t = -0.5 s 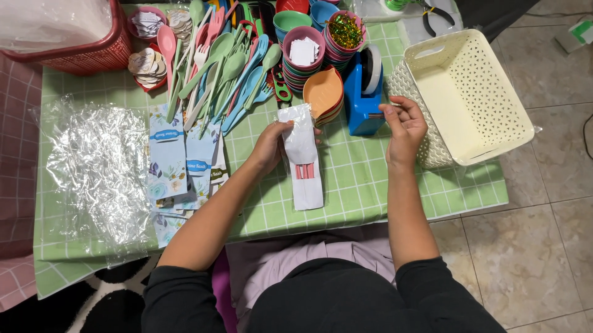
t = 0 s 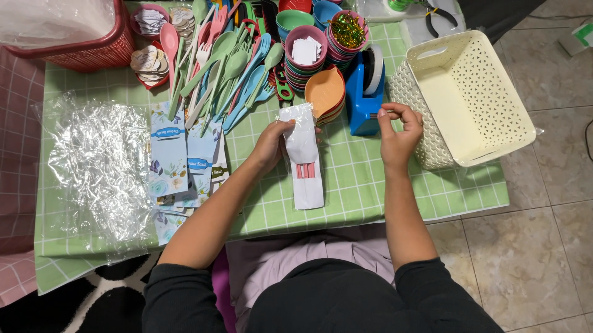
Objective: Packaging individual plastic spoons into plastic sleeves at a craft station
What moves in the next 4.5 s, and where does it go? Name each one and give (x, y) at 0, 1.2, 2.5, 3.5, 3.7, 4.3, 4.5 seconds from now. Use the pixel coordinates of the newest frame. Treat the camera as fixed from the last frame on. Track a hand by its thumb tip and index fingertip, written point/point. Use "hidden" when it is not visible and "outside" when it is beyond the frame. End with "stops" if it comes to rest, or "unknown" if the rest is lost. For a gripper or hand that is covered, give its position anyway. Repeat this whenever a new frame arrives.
right hand: (379, 110)/(383, 107) (384, 117)/(391, 109) (375, 123)/(376, 119) (375, 123)/(375, 116) (376, 124)/(378, 109) (377, 125)/(388, 101) (378, 125)/(389, 99)

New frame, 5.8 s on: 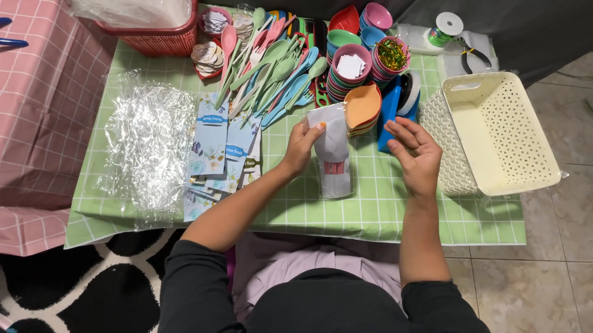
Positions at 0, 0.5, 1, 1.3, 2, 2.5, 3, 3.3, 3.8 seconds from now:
clear plastic sleeve with card and pink cutlery: (332, 151) (330, 148) (329, 146) (334, 151) (336, 155) (336, 154) (338, 152) (336, 154) (382, 157)
left hand: (323, 126)/(332, 120) (320, 121)/(328, 113) (320, 117)/(325, 106) (329, 125)/(334, 112) (331, 127)/(336, 118) (328, 128)/(336, 117) (330, 126)/(335, 115) (327, 124)/(334, 115) (321, 117)/(332, 101)
right hand: (388, 142)/(398, 120) (382, 113)/(384, 110) (362, 116)/(361, 119) (339, 128)/(341, 127) (338, 131)/(338, 129) (335, 128)/(345, 102) (339, 122)/(348, 104) (329, 137)/(329, 123) (378, 153)/(387, 136)

